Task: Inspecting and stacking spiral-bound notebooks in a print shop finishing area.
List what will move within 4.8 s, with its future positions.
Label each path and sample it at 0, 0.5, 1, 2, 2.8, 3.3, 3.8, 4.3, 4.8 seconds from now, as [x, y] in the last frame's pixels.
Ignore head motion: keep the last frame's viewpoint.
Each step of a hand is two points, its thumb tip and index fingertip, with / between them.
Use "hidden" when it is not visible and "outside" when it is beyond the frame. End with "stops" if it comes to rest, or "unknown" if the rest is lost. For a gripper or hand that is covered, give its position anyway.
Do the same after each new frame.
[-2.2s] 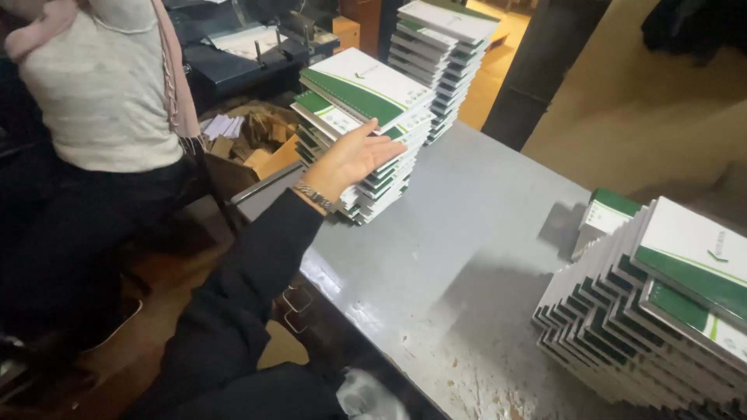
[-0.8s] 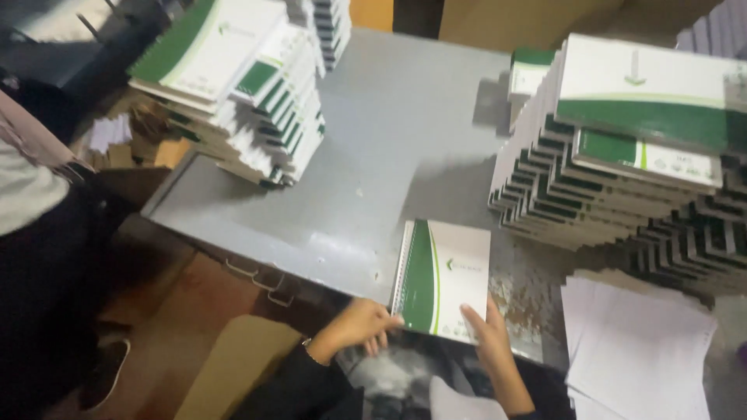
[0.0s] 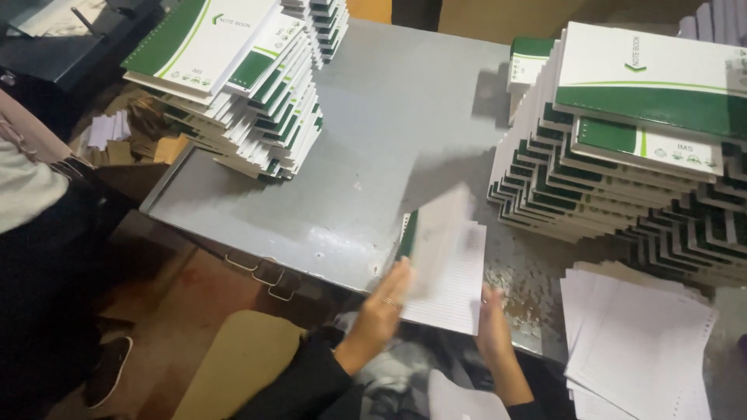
green and white notebook front cover: [434, 239] [368, 227] [442, 264] [353, 235] stops
block of punched notebook pages with title page: [449, 280] [440, 272] [448, 277] [444, 286] [394, 299] [382, 293] [401, 305] [386, 334] [425, 300]
cream punched notebook back cover: hidden hidden hidden hidden [489, 286] [454, 288] [474, 300] stops
left hand: [399, 298]/[410, 270] [361, 286]/[359, 300] [397, 315]/[417, 284] [373, 280]/[371, 260] [361, 280]/[364, 275] [353, 270]/[376, 264] [379, 261]/[382, 252] [395, 261]/[434, 257] [406, 268]/[441, 278]
right hand: [499, 289]/[468, 274] [467, 298]/[472, 278] [496, 287]/[470, 274] [474, 316]/[488, 282] [562, 305]/[562, 287] [502, 286]/[505, 275] [460, 312]/[418, 331] [441, 338]/[402, 298] [466, 324]/[463, 309]

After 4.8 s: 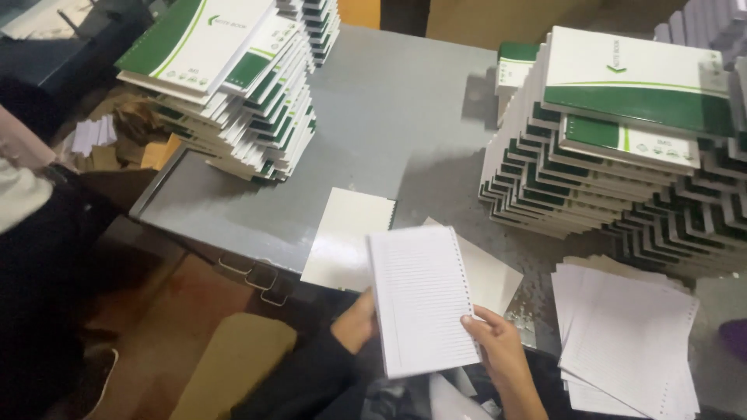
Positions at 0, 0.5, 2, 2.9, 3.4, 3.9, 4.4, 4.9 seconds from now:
block of punched notebook pages with title page: [423, 300] [448, 298] [473, 283] [459, 286] [452, 275] stops
left hand: [402, 268]/[437, 277] [417, 300]/[412, 281] [436, 285]/[437, 270] [463, 267]/[467, 267] [456, 265]/[459, 269] [461, 266]/[466, 267] [460, 265]/[466, 267] [457, 261]/[466, 263]
right hand: [464, 321]/[460, 307] [470, 325]/[476, 310] [501, 302]/[498, 288] [513, 286]/[479, 273] [454, 276]/[480, 247] [460, 277]/[484, 249] stops

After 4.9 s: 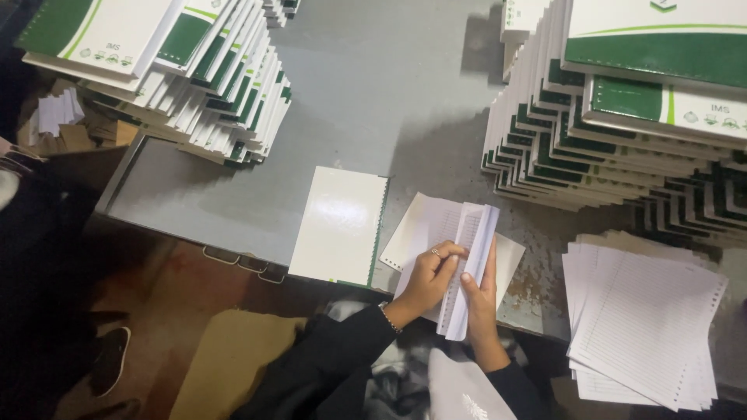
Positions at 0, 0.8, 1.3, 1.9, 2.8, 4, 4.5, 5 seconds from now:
left hand: [457, 253]/[467, 254] [462, 258]/[468, 253] [461, 258]/[465, 263] [463, 261]/[465, 259] [455, 258]/[464, 245] [454, 260]/[466, 254] [466, 258]/[467, 262] [451, 254]/[452, 263]
right hand: [458, 271]/[491, 235] [457, 270]/[492, 234] [462, 270]/[488, 239] [463, 270]/[489, 238] [463, 271]/[489, 237] [462, 271]/[488, 236] [459, 270]/[493, 236] [492, 270]/[518, 245]

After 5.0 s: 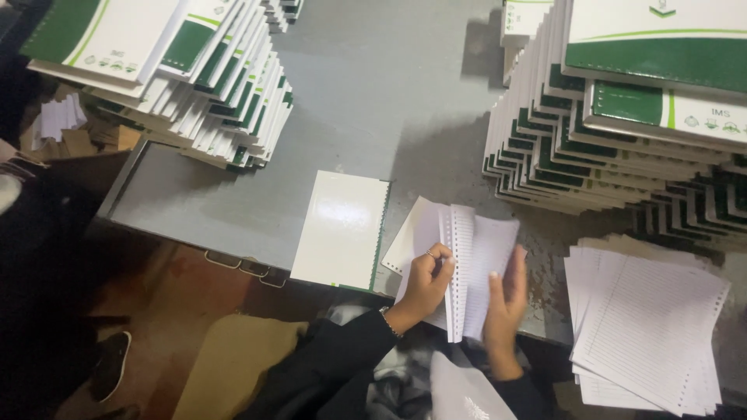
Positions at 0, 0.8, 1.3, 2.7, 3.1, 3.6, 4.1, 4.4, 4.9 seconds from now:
block of punched notebook pages with title page: [458, 273] [459, 278] [458, 280] [550, 284] [487, 282] [472, 266] [463, 262] [473, 281] [474, 280]
thin bunch of lined punched sheets: [441, 266] [641, 303] [640, 337] [646, 344] stops
left hand: [453, 258]/[453, 268] [391, 283]/[394, 314] [417, 303]/[407, 321] [413, 292]/[400, 252] [371, 234]/[434, 252] [409, 258]/[393, 233] [403, 254]/[399, 235] [413, 268]/[413, 249] [412, 271]/[409, 241]
right hand: [493, 275]/[519, 250] [659, 352]/[701, 341] [591, 350]/[593, 348] [577, 329]/[585, 305] [532, 314]/[525, 289] [500, 291]/[511, 280] [500, 291]/[512, 270] [508, 285]/[528, 262] [514, 298]/[531, 272]

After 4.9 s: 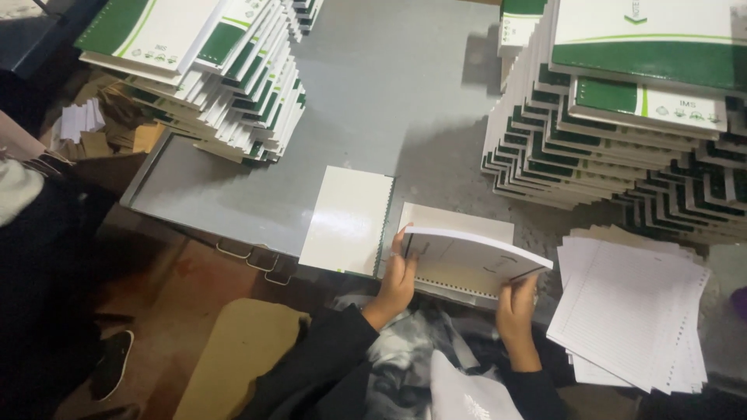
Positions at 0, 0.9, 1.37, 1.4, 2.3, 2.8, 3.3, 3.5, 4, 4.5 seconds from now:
block of punched notebook pages with title page: [472, 261] [465, 268] [456, 253] [456, 252] [458, 251] [459, 247] [458, 246] stops
left hand: [414, 251]/[412, 224] [397, 244]/[409, 236] [404, 248]/[398, 236] [404, 248]/[399, 237] [404, 247]/[399, 239] [401, 243]/[397, 241] [402, 244]/[396, 241] [402, 246]/[393, 242] [405, 282]/[395, 251] [397, 277]/[396, 252]
right hand: [509, 283]/[526, 258] [513, 287]/[513, 262] [508, 280]/[517, 266] [506, 281]/[515, 268] [507, 283]/[516, 271] [515, 276]/[513, 270] [517, 281]/[519, 270] [516, 283]/[518, 269] [498, 303]/[519, 271] [503, 304]/[518, 275]

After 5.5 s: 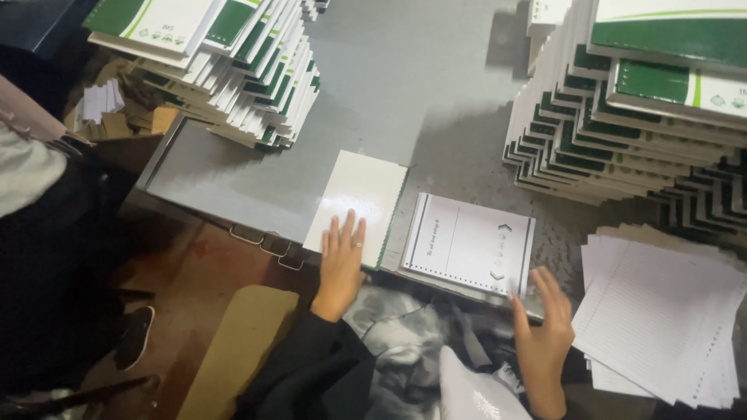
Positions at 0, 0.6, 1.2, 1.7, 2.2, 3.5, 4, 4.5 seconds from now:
green and white notebook front cover: [356, 209] [426, 225] [471, 243] [468, 243] [467, 244] [458, 286] [452, 300] [576, 177]
left hand: [366, 274]/[362, 218] [399, 277]/[395, 257] [409, 239]/[405, 217] [417, 241]/[410, 219] [417, 241]/[407, 217] [396, 274]/[396, 275] [390, 283]/[398, 284] [333, 210]/[374, 211]
right hand: [513, 299]/[533, 273] [432, 300]/[432, 288] [530, 256]/[544, 241] [518, 260]/[535, 244] [517, 259]/[539, 241] [510, 327]/[518, 318] [516, 337]/[514, 315] [644, 268]/[639, 223]

